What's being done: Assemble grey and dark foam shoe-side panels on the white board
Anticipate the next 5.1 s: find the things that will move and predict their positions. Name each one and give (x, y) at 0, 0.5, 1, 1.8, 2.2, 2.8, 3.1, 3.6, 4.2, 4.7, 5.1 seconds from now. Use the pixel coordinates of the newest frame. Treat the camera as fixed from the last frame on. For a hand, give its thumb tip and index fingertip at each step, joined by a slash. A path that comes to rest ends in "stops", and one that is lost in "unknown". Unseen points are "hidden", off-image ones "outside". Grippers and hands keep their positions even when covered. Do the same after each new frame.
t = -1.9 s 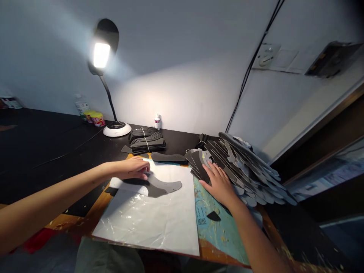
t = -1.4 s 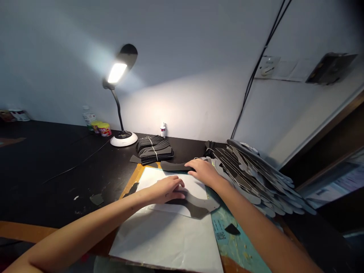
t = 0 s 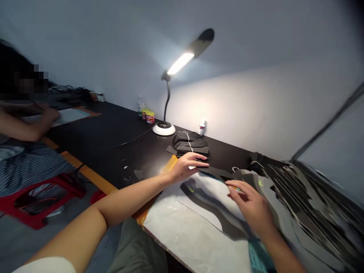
dark curved foam strip: (217, 174) (221, 190) (214, 190) (201, 206) stops
left hand: (201, 169)/(209, 167) (204, 175)/(214, 163) (204, 177)/(202, 174) (187, 192)/(187, 188) (185, 195)/(187, 190) stops
right hand: (233, 185)/(227, 184) (230, 194)/(228, 192) (225, 195)/(224, 192) (209, 207)/(207, 207) (209, 208)/(206, 207) (208, 208)/(206, 207) (208, 208)/(207, 207) (208, 210)/(207, 208) stops

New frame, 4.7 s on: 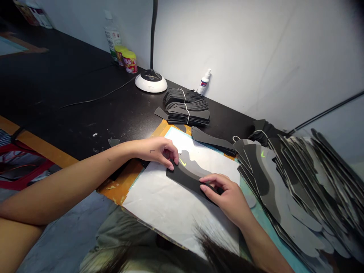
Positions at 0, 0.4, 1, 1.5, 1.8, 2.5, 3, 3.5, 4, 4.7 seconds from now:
left hand: (174, 170)/(177, 165) (173, 170)/(177, 165) (178, 159)/(177, 162) (173, 156)/(172, 156) (175, 158)/(171, 158) (175, 161)/(172, 159) (171, 173)/(171, 173) (172, 176)/(171, 171) (176, 181)/(186, 177) (176, 180)/(186, 176)

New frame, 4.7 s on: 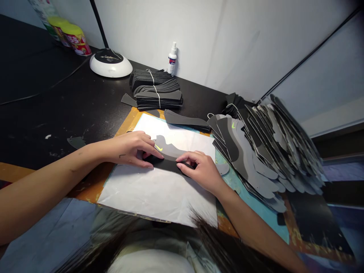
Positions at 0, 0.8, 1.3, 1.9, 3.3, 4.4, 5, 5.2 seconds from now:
dark curved foam strip: (171, 165) (173, 167) (176, 167) (176, 167) (177, 163) (177, 167) (178, 166) (183, 170)
left hand: (153, 166)/(163, 160) (159, 167)/(173, 167) (159, 167)/(173, 167) (158, 165)/(173, 167) (157, 170)/(182, 170) (159, 170)/(184, 174) (160, 171)/(184, 175) (160, 165)/(180, 167)
right hand: (179, 164)/(177, 163) (179, 165)/(177, 164) (182, 163)/(180, 162) (182, 164)/(181, 166) (186, 165)/(180, 167) (184, 166)/(180, 165) (187, 177)/(181, 166) (191, 174)/(185, 158)

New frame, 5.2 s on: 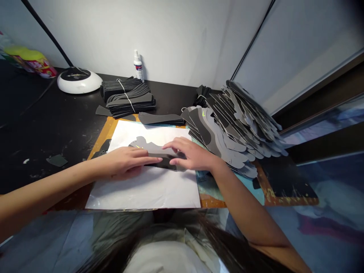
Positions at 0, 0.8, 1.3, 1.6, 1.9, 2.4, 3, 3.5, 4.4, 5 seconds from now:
grey wavy foam panel with yellow-green logo: (159, 151) (174, 118) (169, 123) (169, 124) (167, 110) (171, 113) (173, 113) (171, 114) (178, 112) (173, 122)
dark curved foam strip: (162, 162) (169, 126) (163, 132) (164, 133) (162, 120) (165, 123) (167, 122) (163, 126) (175, 127) (169, 134)
left hand: (140, 163)/(159, 161) (137, 114)/(141, 120) (136, 123)/(142, 118) (143, 121)/(135, 130) (136, 115)/(128, 124) (136, 117)/(132, 128) (124, 110)/(133, 123) (124, 110)/(122, 126) (139, 124)/(137, 140) (143, 121)/(141, 109)
right hand: (168, 164)/(162, 151) (188, 130)/(182, 118) (184, 133)/(178, 122) (183, 134)/(177, 123) (188, 131)/(180, 124) (168, 142)/(168, 131) (191, 122)/(181, 143) (184, 125)/(180, 142) (203, 116)/(197, 125) (196, 119)/(188, 119)

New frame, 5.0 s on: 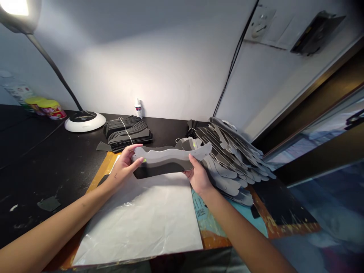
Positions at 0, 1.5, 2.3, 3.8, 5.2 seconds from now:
grey wavy foam panel with yellow-green logo: (169, 154) (163, 157) (163, 155) (164, 154) (174, 145)
dark curved foam strip: (166, 168) (159, 166) (160, 168) hidden (169, 156)
left hand: (143, 157)/(141, 146) (138, 154)/(134, 146) (139, 154)/(134, 147) (137, 153)/(128, 142) (139, 157)/(135, 146)
right hand: (189, 153)/(183, 152) (187, 162)/(185, 153) (183, 157)/(183, 156) (184, 154)/(184, 158) (185, 158)/(192, 162)

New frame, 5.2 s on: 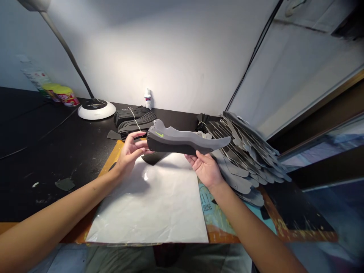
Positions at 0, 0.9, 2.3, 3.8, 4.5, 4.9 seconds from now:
grey wavy foam panel with yellow-green logo: (184, 137) (182, 138) (181, 140) (179, 143) (180, 147) (179, 147)
dark curved foam strip: (179, 149) (178, 148) (177, 151) (175, 154) stops
left hand: (149, 147)/(145, 136) (152, 145)/(149, 140) (157, 157)/(158, 148) (149, 154)/(153, 151) (149, 153)/(158, 144) (149, 153)/(157, 145)
right hand: (195, 151)/(202, 156) (192, 151)/(201, 156) (192, 152)/(201, 157) (191, 150)/(192, 156) (191, 155)/(193, 158) (193, 150)/(189, 154)

